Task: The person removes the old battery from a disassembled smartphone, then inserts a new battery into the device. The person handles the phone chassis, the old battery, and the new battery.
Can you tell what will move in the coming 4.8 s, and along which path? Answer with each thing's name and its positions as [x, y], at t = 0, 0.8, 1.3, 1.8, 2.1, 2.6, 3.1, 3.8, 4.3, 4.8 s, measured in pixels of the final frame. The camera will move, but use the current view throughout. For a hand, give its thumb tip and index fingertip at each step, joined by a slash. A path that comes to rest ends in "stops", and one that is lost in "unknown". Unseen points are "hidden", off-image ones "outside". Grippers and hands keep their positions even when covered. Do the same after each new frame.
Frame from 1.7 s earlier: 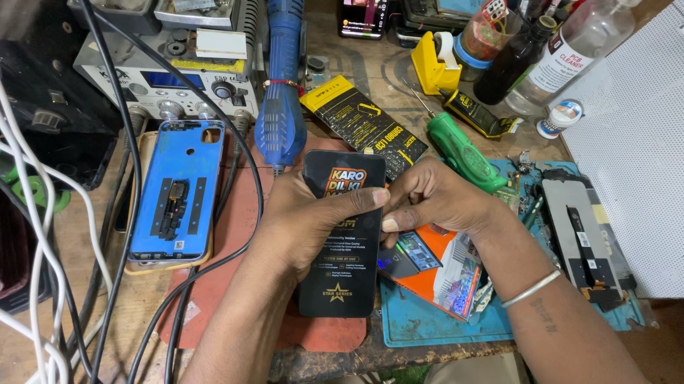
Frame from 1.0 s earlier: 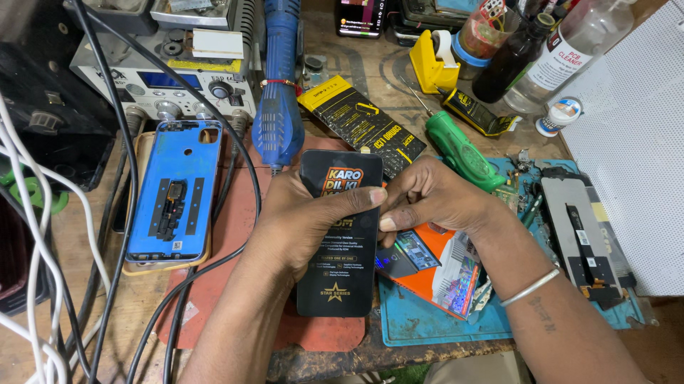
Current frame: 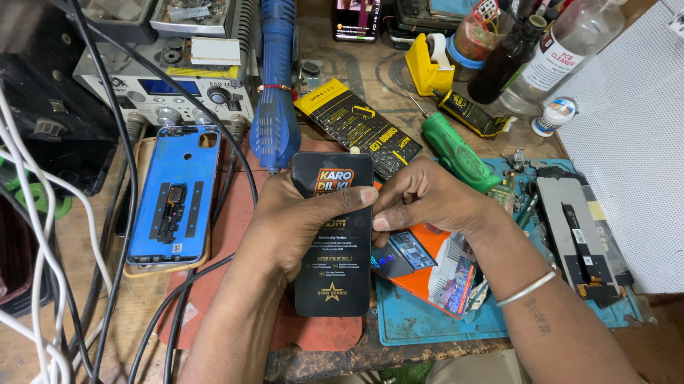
smartphone chassis with black printed screen film: [332, 235] [332, 235] [334, 235] [332, 231] [322, 212] [322, 214] [318, 212] [264, 211] [268, 207] [275, 203]
orange battery package: [415, 259] [415, 259] [415, 259] [415, 259] [415, 259] [412, 243] [408, 238] [402, 260] [396, 265] [407, 250]
white and blue battery with yellow edges: hidden hidden hidden hidden hidden hidden hidden [422, 252] [411, 252] [440, 219]
left hand: [366, 195]/[357, 179] [368, 191]/[362, 180] [367, 190]/[360, 178] [360, 189]/[354, 172] [337, 169]/[324, 145] [336, 167]/[326, 150] [338, 165]/[322, 145] [246, 155]/[255, 134] [255, 149]/[257, 130] [263, 149]/[262, 127]
right hand: [384, 224]/[373, 220] [385, 224]/[373, 217] [386, 223]/[376, 218] [382, 217]/[372, 215] [465, 105]/[438, 120] [419, 299]/[457, 201] [414, 296]/[434, 201] [451, 333]/[428, 310] [422, 297]/[429, 224] [439, 241]/[436, 227]

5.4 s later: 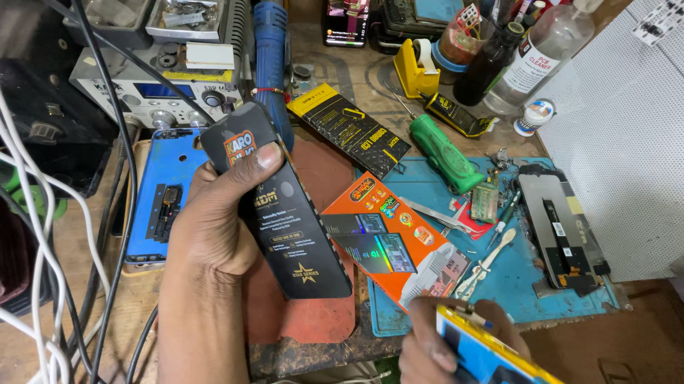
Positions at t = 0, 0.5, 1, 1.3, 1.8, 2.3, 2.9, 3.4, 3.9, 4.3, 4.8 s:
smartphone chassis with black printed screen film: [277, 207] [276, 207] [275, 208] [274, 205] [290, 199] [320, 229] [325, 258] [354, 287] [365, 295] [349, 288] [324, 279]
white and blue battery with yellow edges: [492, 352] hidden hidden hidden [417, 247] [409, 250] [409, 250] [409, 250] [409, 250] [409, 250] [423, 247]
left hand: [273, 156]/[267, 133] [274, 160]/[266, 137] [272, 163]/[264, 144] [272, 156]/[263, 136] [300, 155]/[285, 139] [308, 192]/[303, 167] [273, 255]/[349, 218] [327, 302]/[388, 255] [351, 308]/[396, 269] [331, 306]/[376, 262] [300, 290]/[322, 258]

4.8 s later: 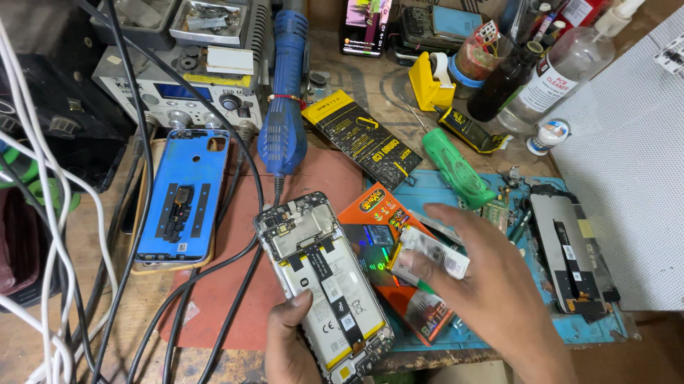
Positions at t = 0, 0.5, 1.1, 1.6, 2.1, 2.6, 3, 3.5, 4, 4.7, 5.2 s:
smartphone chassis with black printed screen film: [326, 286] [335, 283] [356, 298] [364, 305] [362, 306] [373, 302] [375, 305] [352, 306] [352, 315] [356, 312] [358, 309]
white and blue battery with yellow edges: [430, 261] [440, 266] [372, 317] [381, 330] [378, 327] [386, 346] [492, 308] [417, 294] [417, 311] [393, 348] [476, 356]
left hand: [302, 296]/[325, 264] [336, 288]/[331, 256] [342, 297]/[334, 268] [358, 310]/[338, 267] [350, 311]/[335, 275] [353, 318]/[358, 270] [361, 300]/[349, 265] [338, 293]/[338, 266] [345, 292]/[337, 273] [335, 296]/[335, 271] [334, 286]/[334, 263]
right hand: [414, 259]/[436, 210] [424, 279]/[445, 222] [390, 310]/[401, 276] [384, 291]/[405, 255] [410, 305]/[405, 285] [409, 372]/[422, 345] [557, 328]/[474, 273] [414, 332]/[423, 293] [399, 345]/[418, 307] [435, 338]/[429, 323] [523, 349]/[462, 335]

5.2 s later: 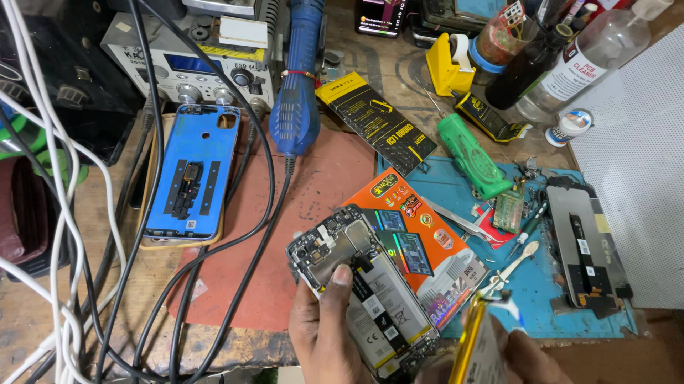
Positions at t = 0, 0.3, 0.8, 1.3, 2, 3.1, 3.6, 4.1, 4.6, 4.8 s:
smartphone chassis with black printed screen film: [363, 294] [366, 270] [363, 274] [370, 279] [369, 281] [371, 285] [370, 286] [369, 286] [371, 274] [369, 278]
white and blue battery with yellow edges: [479, 347] [455, 354] [426, 290] [439, 276] [440, 277] [443, 285] [442, 285] [442, 282] [421, 250] [412, 247]
left hand: [340, 271]/[341, 249] [345, 248]/[349, 232] [354, 253]/[357, 237] [358, 260]/[359, 244] [372, 261]/[361, 246] [375, 262]/[367, 245] [372, 265]/[365, 244] [370, 261]/[364, 245] [335, 264]/[347, 251] [333, 273]/[344, 259]
right hand: [526, 341]/[464, 325] [529, 326]/[448, 316] [430, 333]/[448, 268] [409, 306]/[438, 271] [406, 309]/[441, 274] [408, 311]/[470, 277] [410, 314]/[474, 280] [406, 312]/[472, 276] [404, 278]/[433, 232] [405, 273]/[414, 228]

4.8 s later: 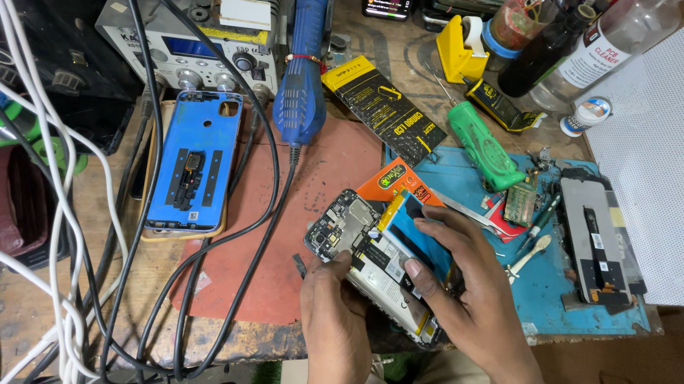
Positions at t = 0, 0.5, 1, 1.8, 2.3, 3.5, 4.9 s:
smartphone chassis with black printed screen film: [374, 270] [381, 270] [400, 289] [408, 284] [418, 269] [414, 287] [418, 280]
white and blue battery with yellow edges: [419, 239] [420, 235] [422, 236] [421, 230] stops
left hand: [337, 264]/[348, 250] [366, 290]/[365, 247] [345, 315]/[351, 258] [353, 282]/[371, 253] [357, 274]/[383, 245] [369, 284]/[377, 260] [371, 294]/[385, 267]
right hand: [411, 265]/[421, 220] [429, 324]/[419, 276] [440, 309]/[436, 281] [446, 307]/[440, 272] [429, 283]/[445, 259] [424, 311]/[451, 302] [424, 297]/[437, 286]

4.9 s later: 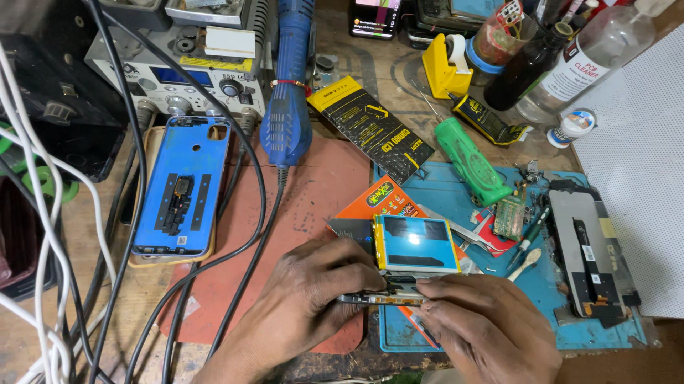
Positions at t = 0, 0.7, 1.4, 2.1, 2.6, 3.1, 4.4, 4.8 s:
smartphone chassis with black printed screen film: [411, 295] [413, 283] [406, 267] [406, 249] stops
white and blue battery with yellow edges: [417, 244] [420, 239] [415, 233] [412, 225] stops
left hand: [365, 311]/[377, 284] [379, 296]/[381, 271] [381, 280]/[370, 263] [383, 263]/[367, 247] stops
right hand: [418, 313]/[430, 302] [437, 302]/[442, 285] [428, 284]/[431, 265] [422, 264]/[426, 246] stops

